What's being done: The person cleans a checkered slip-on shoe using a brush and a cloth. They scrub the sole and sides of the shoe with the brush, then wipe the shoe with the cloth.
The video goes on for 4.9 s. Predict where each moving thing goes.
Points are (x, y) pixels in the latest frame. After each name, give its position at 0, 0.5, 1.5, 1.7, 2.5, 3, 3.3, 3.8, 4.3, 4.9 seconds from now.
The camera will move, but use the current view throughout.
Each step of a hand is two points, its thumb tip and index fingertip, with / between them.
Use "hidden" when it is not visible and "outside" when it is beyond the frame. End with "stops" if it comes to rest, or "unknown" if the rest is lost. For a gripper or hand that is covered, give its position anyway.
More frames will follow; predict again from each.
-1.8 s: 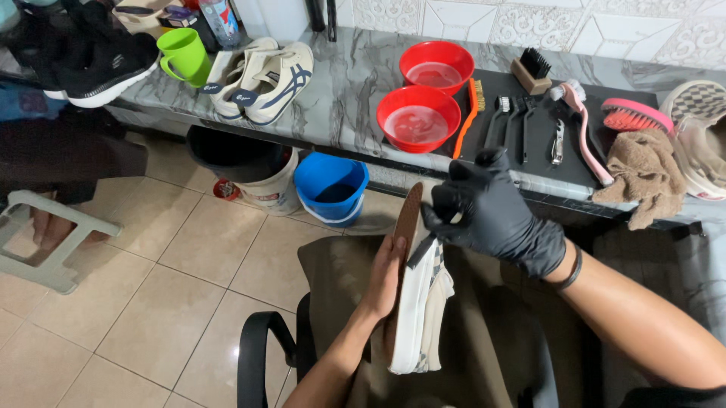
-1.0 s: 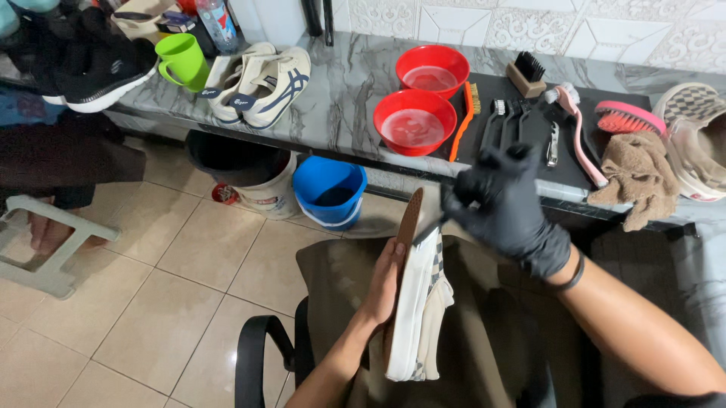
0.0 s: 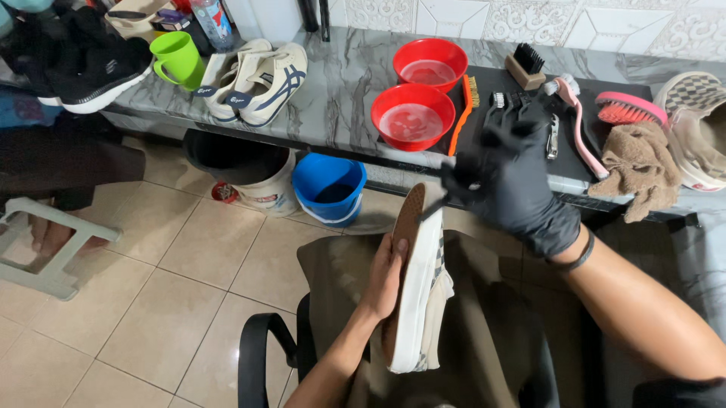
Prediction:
long black curved brush: (449, 198) (436, 225) (448, 198) (435, 232) (459, 199) (459, 198) (461, 200) (442, 245) (462, 197) (541, 127)
left hand: (409, 244)/(421, 250) (406, 242)/(417, 250) (407, 243)/(421, 247) (406, 244)/(418, 250) (406, 250)/(422, 253) (407, 250)/(422, 253) (406, 250)/(421, 253) (401, 248)/(421, 251) (403, 252)/(421, 251) (387, 252)/(404, 237)
right hand: (449, 178)/(469, 183) (438, 195)/(458, 201) (446, 186)/(462, 188) (437, 204)/(455, 208) (454, 186)/(480, 201) (460, 180)/(485, 196) (463, 182)/(484, 197) (448, 209)/(471, 223) (464, 183)/(484, 202) (560, 117)/(577, 119)

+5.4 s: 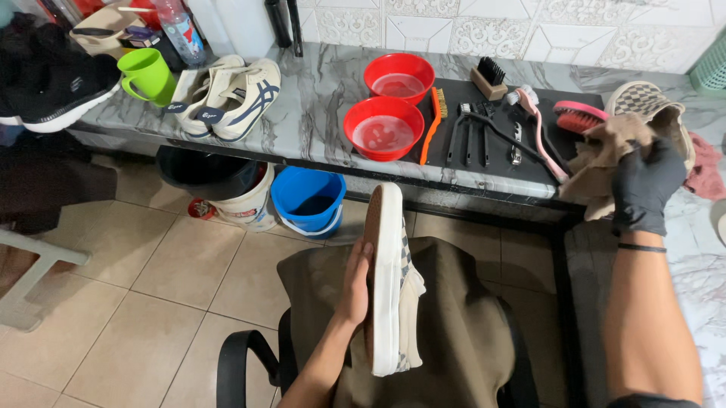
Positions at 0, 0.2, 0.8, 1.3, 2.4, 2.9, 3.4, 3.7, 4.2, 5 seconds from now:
checkered slip-on shoe: (391, 281) (389, 279) (384, 279) (389, 281) (390, 284) (391, 273) (396, 251) (390, 248) (397, 268) (415, 312)
long black curved brush: (510, 138) (510, 138) (510, 138) (510, 138) (510, 138) (501, 123) (425, 75) (419, 74) (426, 114) (456, 205)
brown cloth: (601, 161) (634, 148) (389, 256) (411, 273) (632, 133) (617, 140) stops
left hand: (367, 256)/(383, 244) (365, 257)/(380, 244) (376, 240)/(382, 232) (382, 246)/(388, 239) (369, 260)/(388, 250) (371, 251)/(391, 242) (380, 236)/(398, 235) (373, 235)/(391, 235) (377, 249)/(398, 249) (411, 305)/(415, 275)
right hand: (633, 148)/(652, 125) (671, 137)/(670, 139) (393, 280)/(390, 261) (404, 259)/(410, 235) (621, 126)/(634, 129) (513, 140)/(518, 132) (434, 82)/(433, 85) (435, 91)/(430, 84) (447, 132)/(440, 118) (457, 180)/(482, 196)

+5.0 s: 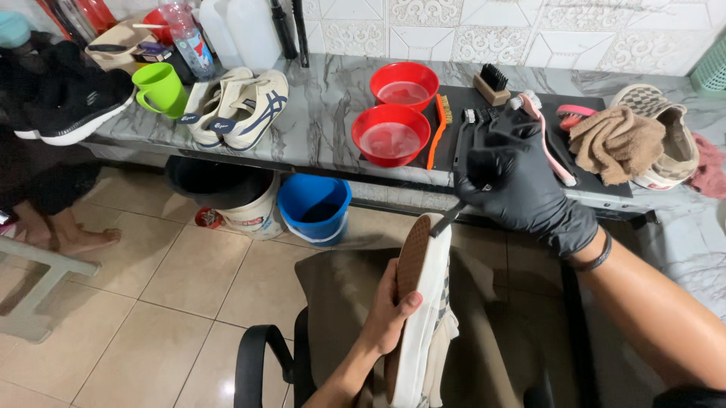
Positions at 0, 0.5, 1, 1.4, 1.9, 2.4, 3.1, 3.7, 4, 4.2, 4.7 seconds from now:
checkered slip-on shoe: (423, 312) (421, 315) (421, 314) (420, 316) (413, 314) (415, 316) (409, 319) (414, 312) (405, 318) (391, 313) (387, 312)
long black curved brush: (461, 206) (459, 207) (444, 242) (459, 210) (439, 264) (449, 236) (432, 285) (448, 243) (461, 236) (475, 202) (459, 137)
left hand: (419, 304)/(422, 276) (420, 302)/(421, 279) (417, 298)/(420, 283) (414, 299)/(421, 284) (404, 292)/(422, 282) (401, 288)/(427, 268) (398, 286)/(428, 289) (397, 290)/(423, 284) (386, 293)/(441, 292) (363, 294)/(427, 289) (350, 296)/(428, 295)
right hand: (461, 183)/(486, 197) (457, 182)/(485, 198) (451, 202)/(479, 222) (462, 188)/(485, 207) (446, 223)/(472, 241) (455, 214)/(478, 233) (435, 247)/(465, 260) (464, 210)/(490, 238) (480, 200)/(495, 227) (484, 186)/(503, 215) (465, 144)/(470, 138)

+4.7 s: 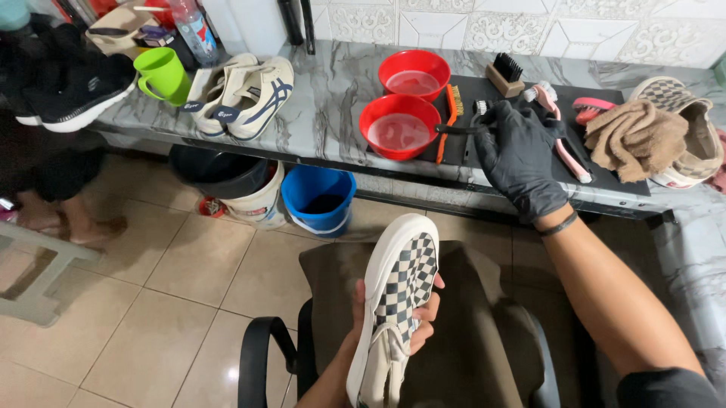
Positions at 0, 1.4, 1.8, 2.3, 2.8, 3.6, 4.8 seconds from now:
checkered slip-on shoe: (395, 308) (426, 322) (431, 326) (437, 322) stops
long black curved brush: (476, 129) (482, 232) (487, 231) (496, 239) (502, 198) (496, 240) (488, 227)
left hand: (357, 291)/(437, 292) (408, 315)/(439, 280) (422, 335)/(440, 293) (428, 339)/(446, 290) (426, 339)/(448, 286) (422, 333)/(446, 284) (422, 324)/(443, 282)
right hand: (480, 137)/(486, 131) (490, 194)/(513, 227) (491, 198)/(520, 221) (481, 206)/(515, 226) (503, 178)/(523, 203) (491, 197)/(517, 222) (490, 195)/(508, 223)

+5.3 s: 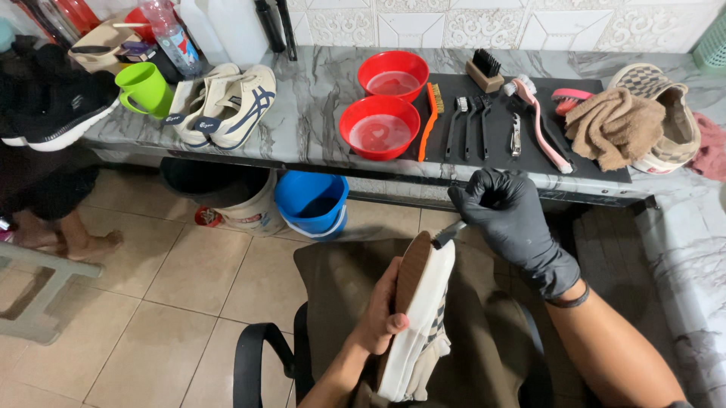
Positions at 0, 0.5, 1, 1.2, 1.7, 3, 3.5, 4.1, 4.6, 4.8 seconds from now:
left hand: (405, 325)/(426, 280) (408, 323)/(427, 278) (411, 323)/(427, 281) (412, 324)/(429, 280) (409, 322)/(427, 279) (399, 316)/(423, 276) (407, 320)/(426, 280) (395, 312)/(421, 275) stops
right hand: (457, 190)/(478, 212) (461, 188)/(480, 216) (459, 193)/(480, 219) (466, 192)/(482, 217) (463, 194)/(482, 218) (465, 189)/(482, 218) (461, 191)/(485, 219) (476, 180)/(500, 210) (471, 184)/(491, 219) (473, 183)/(496, 213)

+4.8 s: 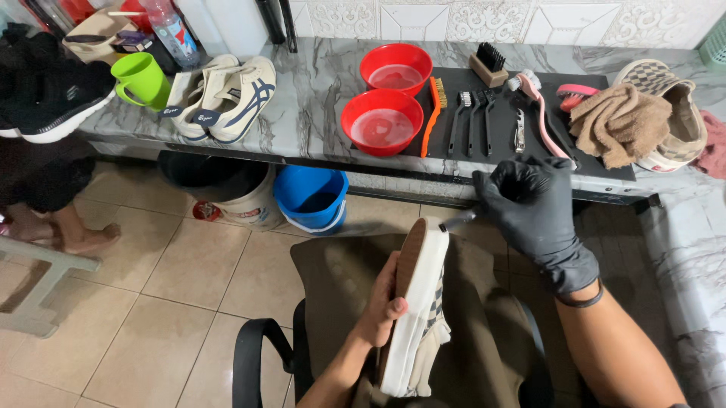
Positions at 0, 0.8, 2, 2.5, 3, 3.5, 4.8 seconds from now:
checkered slip-on shoe: (416, 308) (417, 306) (420, 307) (418, 306) (417, 302) (412, 301) (475, 297)
long black curved brush: (474, 213) (473, 210) (461, 233) (437, 267) (439, 252) (432, 257) (501, 276)
left hand: (403, 311)/(424, 274) (405, 308)/(424, 273) (415, 307)/(424, 277) (410, 291)/(423, 274) (411, 273)/(419, 271) (406, 267)/(411, 269) (482, 264)/(495, 265)
right hand: (478, 179)/(501, 211) (480, 177)/(501, 208) (462, 195)/(494, 218) (443, 229)/(469, 246) (429, 253)/(444, 261) (437, 247)/(459, 254) (525, 249)/(548, 257)

